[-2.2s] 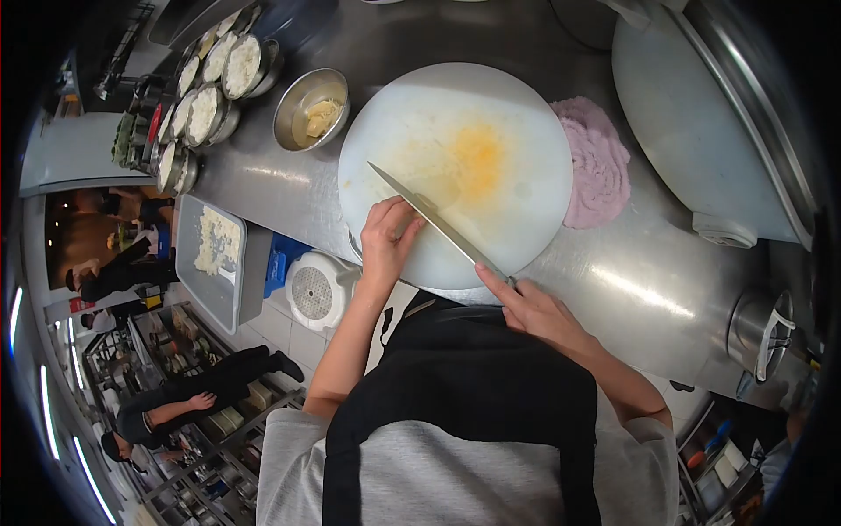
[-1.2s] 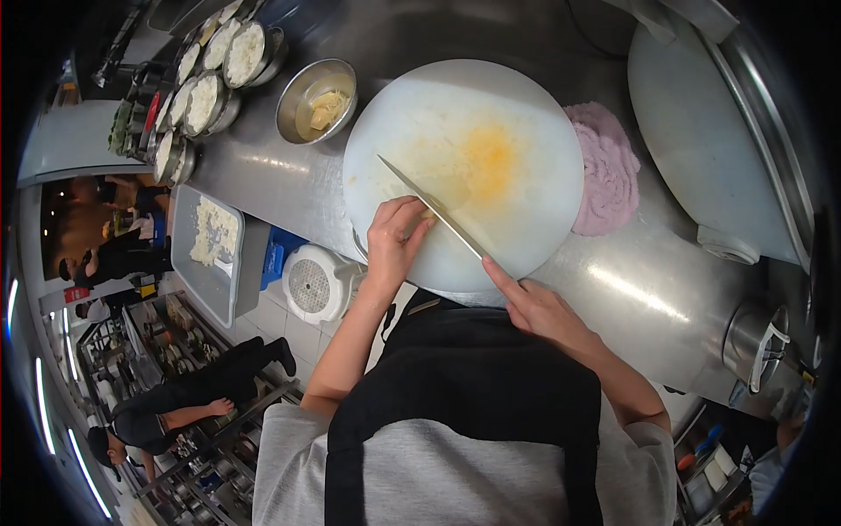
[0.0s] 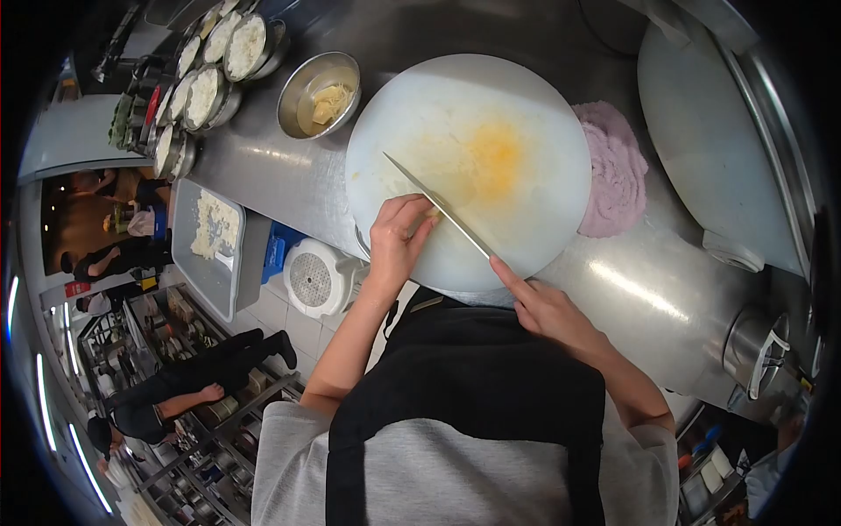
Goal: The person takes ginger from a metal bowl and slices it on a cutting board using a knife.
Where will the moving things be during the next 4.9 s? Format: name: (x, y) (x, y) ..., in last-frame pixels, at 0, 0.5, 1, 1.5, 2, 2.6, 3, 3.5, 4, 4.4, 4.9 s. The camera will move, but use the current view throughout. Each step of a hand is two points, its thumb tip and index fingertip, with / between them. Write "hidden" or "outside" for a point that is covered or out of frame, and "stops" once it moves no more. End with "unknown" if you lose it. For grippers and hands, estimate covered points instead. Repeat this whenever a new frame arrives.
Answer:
kitchen knife: (453, 220) (457, 219) (472, 235) (472, 232) (469, 226) (470, 228) (506, 231) (530, 258) (472, 226) stops
left hand: (433, 221)/(429, 205) (427, 217)/(425, 201) (427, 198)/(432, 194) (447, 189)/(445, 186) (458, 175)/(460, 171) (453, 175)/(455, 170) (430, 205)/(435, 181) (448, 203)/(455, 178) (435, 221)/(426, 194) (444, 210)/(439, 196) (444, 210)/(438, 194)
right hand: (528, 309)/(495, 259) (522, 303)/(495, 257) (532, 314)/(498, 271) (530, 318)/(499, 272) (537, 319)/(501, 271) (536, 319)/(502, 273) (529, 313)/(517, 258) (523, 337)/(531, 287) (510, 324)/(507, 272) (515, 319)/(502, 270) (523, 321)/(503, 269)

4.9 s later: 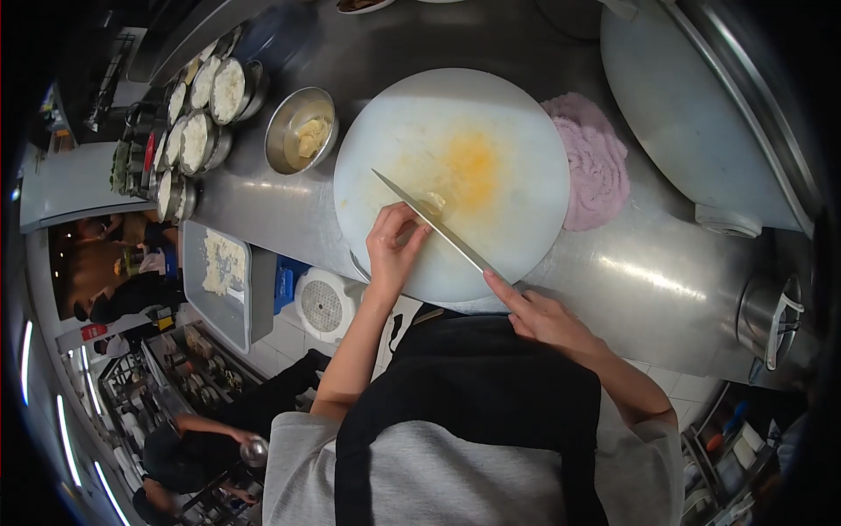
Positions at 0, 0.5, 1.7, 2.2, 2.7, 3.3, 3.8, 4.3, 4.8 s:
kitchen knife: (448, 234) (441, 223) (444, 221) (459, 201) (476, 198) (501, 247) (509, 295) (509, 296) (494, 293)
left hand: (428, 225)/(420, 211) (428, 224)/(422, 212) (417, 212)/(424, 195) (409, 196)/(411, 184) (433, 194)/(428, 188) (424, 193)/(418, 184) (429, 187)/(430, 170) (417, 227)/(412, 211) (424, 220)/(414, 206)
right hand: (516, 323)/(487, 276) (510, 302)/(482, 258) (505, 296)/(480, 252) (512, 289)/(498, 235) (522, 295)/(511, 237) (514, 320)/(517, 266) (492, 367)/(512, 327) (487, 359)/(521, 323) (481, 356)/(499, 328)

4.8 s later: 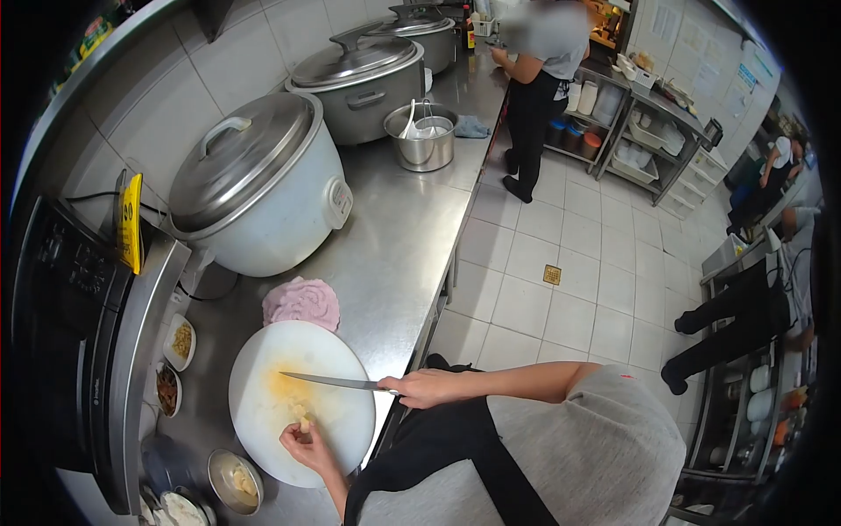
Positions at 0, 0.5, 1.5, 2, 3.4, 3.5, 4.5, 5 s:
kitchen knife: (347, 383) (330, 378) (310, 374) (313, 378) (313, 381) (312, 381) (301, 377) (293, 375)
right hand: (405, 400)/(379, 383) (376, 392)/(368, 380) (362, 387)/(339, 367) (365, 392)/(338, 374) (367, 390)/(340, 377) (366, 390)/(339, 376) (343, 375)/(317, 361) (331, 374)/(307, 361)

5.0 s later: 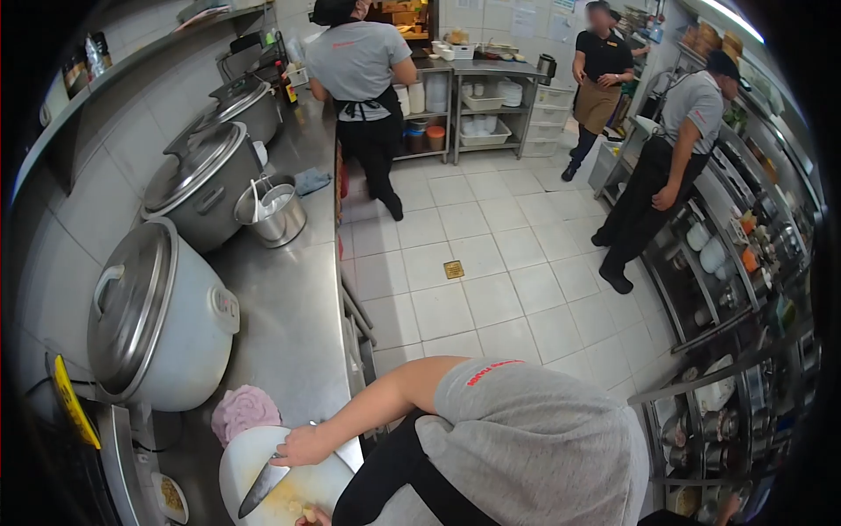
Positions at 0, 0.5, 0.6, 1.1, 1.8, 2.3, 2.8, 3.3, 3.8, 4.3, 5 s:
kitchen knife: (269, 479) (268, 480) (268, 480) (265, 482) (265, 482) (265, 480) (266, 481) (265, 482) (264, 476) (299, 502) (304, 503)
right hand: (299, 462)/(273, 461) (305, 459)/(268, 459) (305, 459)/(268, 459) (302, 461)/(270, 461) (302, 459)/(268, 460) (299, 459)/(269, 460) (300, 458)/(270, 460) (301, 460)/(270, 462) (292, 453)/(268, 461) (339, 457)/(312, 477) (340, 457)/(314, 482)

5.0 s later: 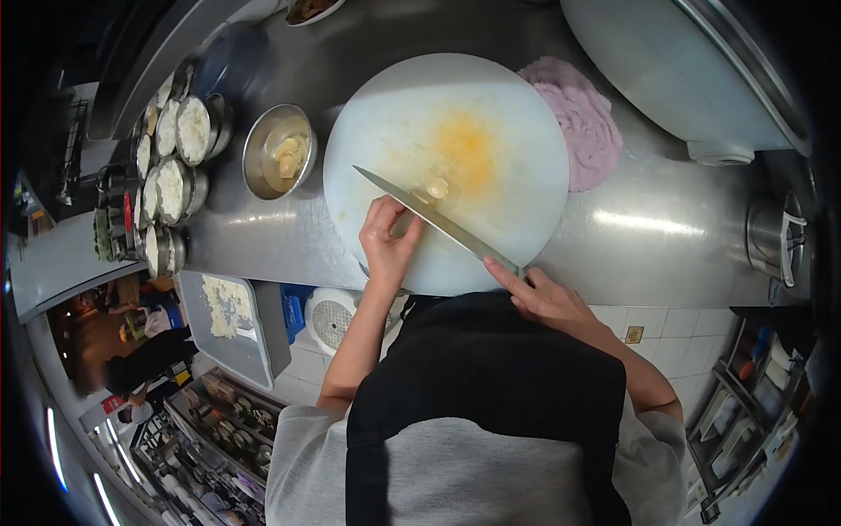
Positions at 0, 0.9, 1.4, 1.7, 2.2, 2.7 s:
kitchen knife: (447, 226) (444, 219) (453, 210) (466, 212) (506, 233) (499, 198)
left hand: (419, 215)/(410, 204) (420, 214)/(411, 204) (409, 211)/(404, 197) (430, 200)/(436, 183) (441, 188)/(443, 186) (417, 180)/(414, 174)
right hand: (518, 306)/(485, 265) (517, 295)/(484, 251) (521, 292)/(491, 252) (530, 287)/(498, 247) (540, 304)/(521, 255) (526, 280)/(538, 230)

